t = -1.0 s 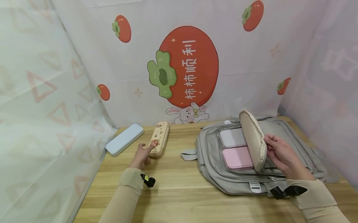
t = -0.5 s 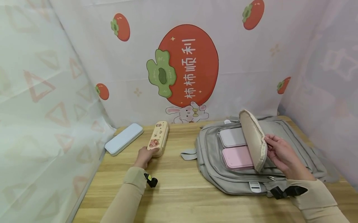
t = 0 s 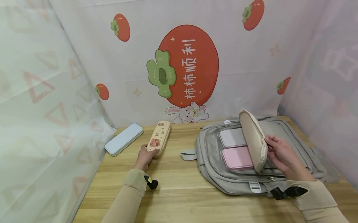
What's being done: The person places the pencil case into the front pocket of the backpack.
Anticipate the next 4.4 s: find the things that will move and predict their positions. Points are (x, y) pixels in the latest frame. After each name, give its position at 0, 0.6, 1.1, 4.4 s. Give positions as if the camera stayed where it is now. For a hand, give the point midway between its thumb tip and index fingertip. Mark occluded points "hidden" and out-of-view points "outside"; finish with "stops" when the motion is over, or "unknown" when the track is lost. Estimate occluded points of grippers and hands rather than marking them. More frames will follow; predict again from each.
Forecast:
cream cartoon pencil case: (159, 138) (151, 137) (149, 138) (182, 138)
left hand: (153, 148) (139, 144) (131, 145) (160, 137)

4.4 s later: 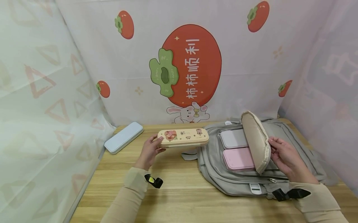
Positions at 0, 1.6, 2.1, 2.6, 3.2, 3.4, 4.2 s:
cream cartoon pencil case: (183, 138) (212, 149) (217, 150) (225, 153) (232, 154) (235, 155) (239, 155)
left hand: (162, 137) (189, 143) (195, 145) (204, 149) (215, 151) (221, 152) (230, 151)

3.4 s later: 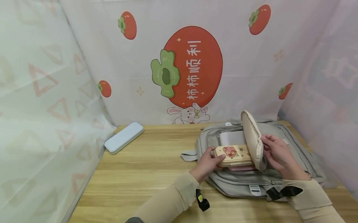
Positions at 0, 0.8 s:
left hand: (222, 152) (231, 152)

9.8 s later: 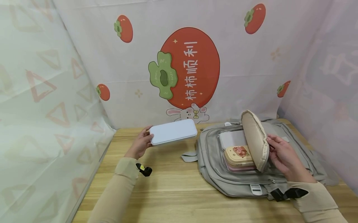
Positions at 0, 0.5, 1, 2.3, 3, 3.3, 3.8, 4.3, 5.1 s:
light blue pencil case: (173, 132) (185, 133) (195, 135) (216, 138) (225, 138) (226, 138) (231, 138) (232, 138) (227, 138)
grey backpack's front pocket flap: hidden (255, 140) (255, 140) (254, 140) (253, 140) (252, 140) (250, 141) (249, 141) (241, 142)
left hand: (152, 130) (164, 130) (174, 131) (197, 133) (208, 135) (212, 134) (221, 134) (225, 134) (215, 140)

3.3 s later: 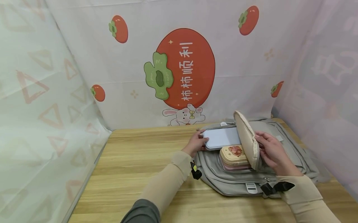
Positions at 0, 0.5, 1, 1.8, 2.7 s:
grey backpack's front pocket flap: (247, 139) (246, 140) (244, 140) (237, 141) hidden
left hand: (208, 134) (216, 134) (221, 134) (211, 139) unknown
right hand: (256, 134) (254, 135) (252, 135) (235, 137) unknown

